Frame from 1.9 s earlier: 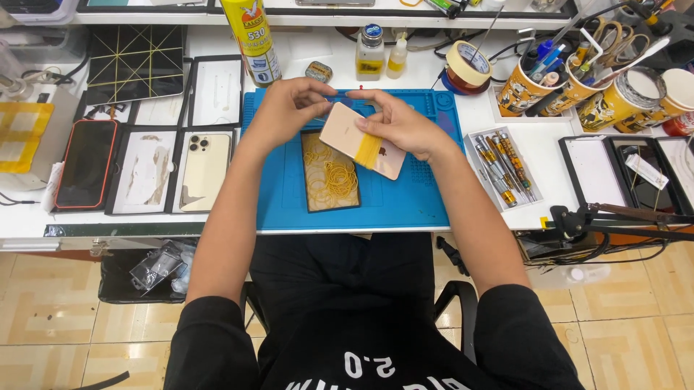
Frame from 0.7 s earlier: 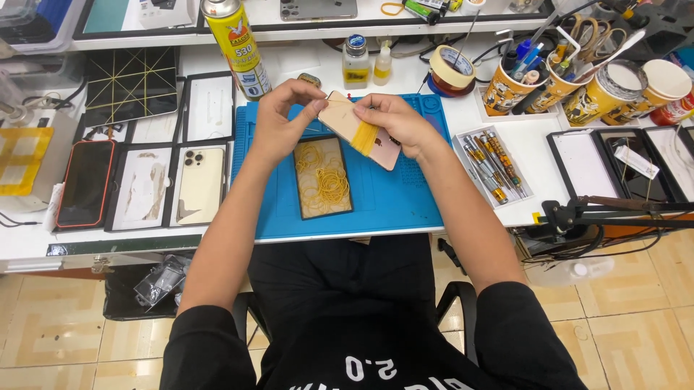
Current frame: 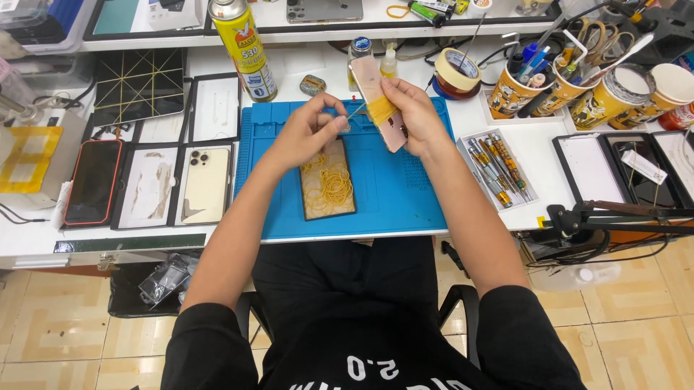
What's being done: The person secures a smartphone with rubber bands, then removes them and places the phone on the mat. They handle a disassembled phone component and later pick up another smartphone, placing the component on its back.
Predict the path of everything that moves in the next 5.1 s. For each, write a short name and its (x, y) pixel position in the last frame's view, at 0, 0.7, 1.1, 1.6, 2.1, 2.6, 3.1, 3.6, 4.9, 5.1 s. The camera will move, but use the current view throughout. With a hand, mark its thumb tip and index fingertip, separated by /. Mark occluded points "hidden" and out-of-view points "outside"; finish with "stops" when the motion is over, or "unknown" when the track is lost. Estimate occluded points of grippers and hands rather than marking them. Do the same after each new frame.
rose gold phone wrapped in rubber bands: (378, 105) (372, 148) (360, 121) (361, 121) (362, 123) (360, 105) stops
left hand: (342, 120)/(343, 113) (341, 130)/(353, 120) (340, 119)/(340, 81) (334, 119)/(337, 82) (341, 132)/(337, 91) (337, 111)/(330, 96) (333, 107)/(336, 97) (340, 117)/(343, 106) (337, 121)/(340, 99) (324, 386)/(356, 366)
right hand: (385, 80)/(378, 88) (358, 122)/(355, 119) (365, 96)/(365, 96) (363, 98)/(369, 102) (364, 97)/(369, 106) (369, 91)/(366, 90) (374, 85)/(371, 83) (374, 84)/(383, 81) (372, 84)/(380, 81) (370, 86)/(368, 85)

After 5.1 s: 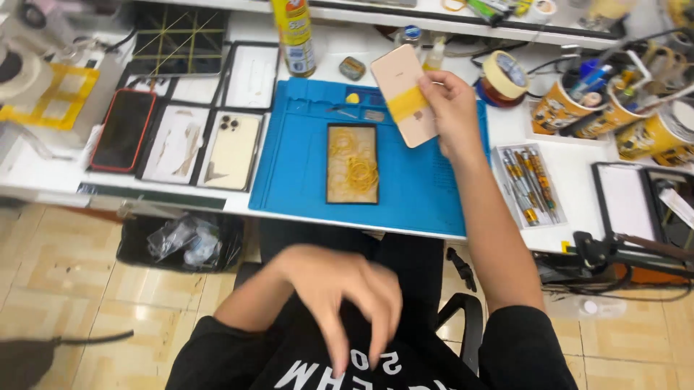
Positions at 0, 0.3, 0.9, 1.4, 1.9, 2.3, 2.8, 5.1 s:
rose gold phone wrapped in rubber bands: (406, 96) (369, 114) (380, 145) (371, 158) (369, 151) (352, 157) (348, 163) (347, 157)
left hand: (335, 374)/(370, 361) (327, 334)/(334, 324) (284, 247)/(287, 233) (274, 362)/(294, 352) (315, 211)/(320, 207) (147, 205)/(111, 219) (103, 195)/(95, 234) unknown
right hand: (421, 80)/(418, 78) (375, 104)/(373, 91) (379, 124)/(382, 97) (368, 139)/(366, 117) (367, 133)/(368, 108) (357, 144)/(360, 119) (351, 146)/(357, 122) (360, 142)/(357, 119)

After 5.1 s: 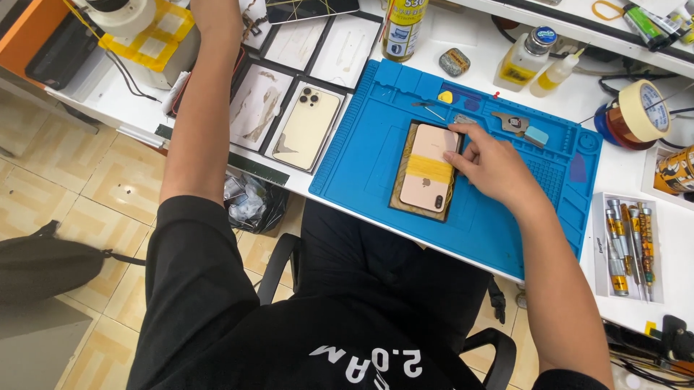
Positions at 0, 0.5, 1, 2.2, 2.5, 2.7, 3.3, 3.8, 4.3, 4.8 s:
rose gold phone wrapped in rubber bands: (429, 168) (429, 169) (431, 171) (435, 185) (443, 180) stops
black flex cable component: hidden hidden hidden (386, 166) (388, 168) (391, 169) (381, 168) (374, 158) (374, 156) (373, 149)
black tray of yellow rubber bands: (425, 173) (425, 173) (425, 173) (429, 187) stops
right hand: (450, 156)/(452, 129) (450, 159)/(453, 129) (454, 160)/(458, 127) (459, 161)/(468, 154) (466, 156)/(476, 149) (464, 156)/(472, 148) (460, 161)/(466, 145) (460, 163)/(466, 144) (462, 158)/(468, 140) (438, 235)/(411, 176)

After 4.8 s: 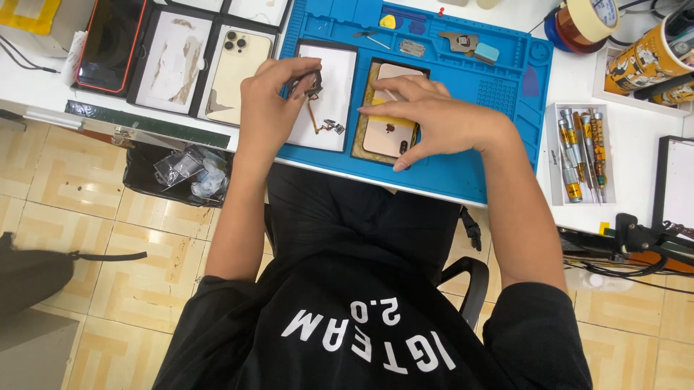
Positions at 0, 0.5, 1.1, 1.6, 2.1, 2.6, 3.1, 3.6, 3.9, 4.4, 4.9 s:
rose gold phone wrapped in rubber bands: (393, 113) (395, 113) (398, 113) (396, 117) (396, 116) (453, 42) (450, 51) (434, 49) (431, 52) (434, 52) (442, 47)
black flex cable component: (310, 83) (321, 86) (316, 112) stops
left hand: (309, 80)/(317, 61) (321, 78)/(328, 52) (378, 122)/(375, 102) (401, 102)/(395, 99) (399, 102)/(394, 99) (453, 32)/(441, 36) (445, 41)/(442, 40) (428, 34)/(423, 40) (428, 40)/(422, 46) (428, 46)/(423, 49) (426, 27)/(426, 38)
right hand: (396, 169)/(359, 110) (396, 102)/(389, 70) (402, 90)/(408, 72) (418, 77)/(416, 62) (427, 65)/(425, 49) (500, 6)/(436, 10) (459, 27)/(427, 23) (437, 30)/(416, 9) (437, 37)/(407, 31) (435, 39)/(405, 45) (430, 59)/(410, 79)

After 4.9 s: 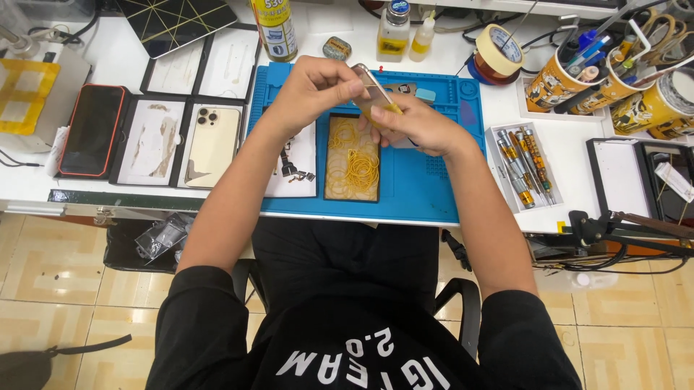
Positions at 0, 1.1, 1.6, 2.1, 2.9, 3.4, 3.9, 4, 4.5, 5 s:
rose gold phone wrapped in rubber bands: (380, 97) (380, 99) (368, 102) (366, 106) (366, 98) (378, 97) (399, 94) (395, 95) (362, 86) (341, 114)
left hand: (362, 85)/(365, 92) (374, 109)/(373, 88) (364, 99)/(362, 98) (361, 94)/(362, 92) (373, 123)/(381, 119) (351, 72)/(346, 69) (341, 107)/(331, 99) (343, 102)/(335, 97) (271, 87)/(252, 55) (230, 157)/(189, 136)
right hand: (372, 108)/(361, 125) (385, 77)/(360, 89) (376, 83)/(350, 108) (369, 96)/(353, 112) (384, 73)/(354, 81) (385, 74)/(359, 88) (402, 75)/(406, 58) (398, 77)/(401, 59) (378, 84)/(374, 60) (351, 102)/(347, 84)

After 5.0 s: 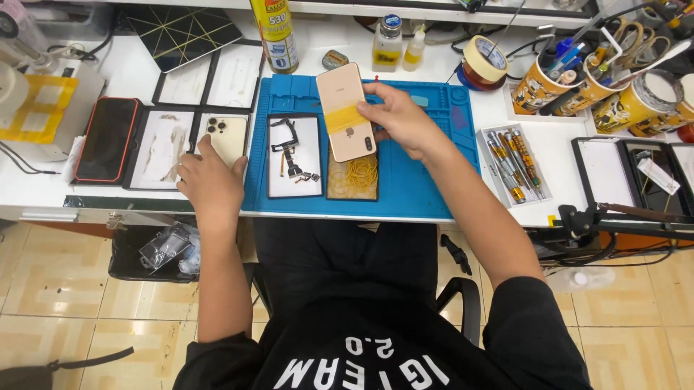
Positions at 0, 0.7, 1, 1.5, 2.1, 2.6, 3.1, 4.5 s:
rose gold phone wrapped in rubber bands: (346, 113) (250, 141) (214, 144) (233, 156) stops
cream triple-camera phone with cracked back: (221, 146) (162, 127) (137, 129) (336, 107) (388, 100) (386, 104) (386, 103) (382, 114)
black flex cable component: (285, 143) (285, 143) (285, 143) (287, 148) (288, 151) (299, 146) (297, 106) (392, 112)
left hand: (241, 158)/(203, 139) (153, 129)/(135, 114) (127, 134)/(95, 114) (309, 113)/(304, 87) (287, 146)/(298, 139) (284, 139)/(287, 133) (286, 110)/(290, 102) (386, 126)/(383, 91)
right hand: (354, 102)/(350, 87) (255, 136)/(263, 111) (212, 136)/(224, 123) (339, 109)/(339, 88) (392, 96)/(393, 77) (389, 101)/(390, 81) (389, 99)/(390, 78) (384, 102)/(381, 84)

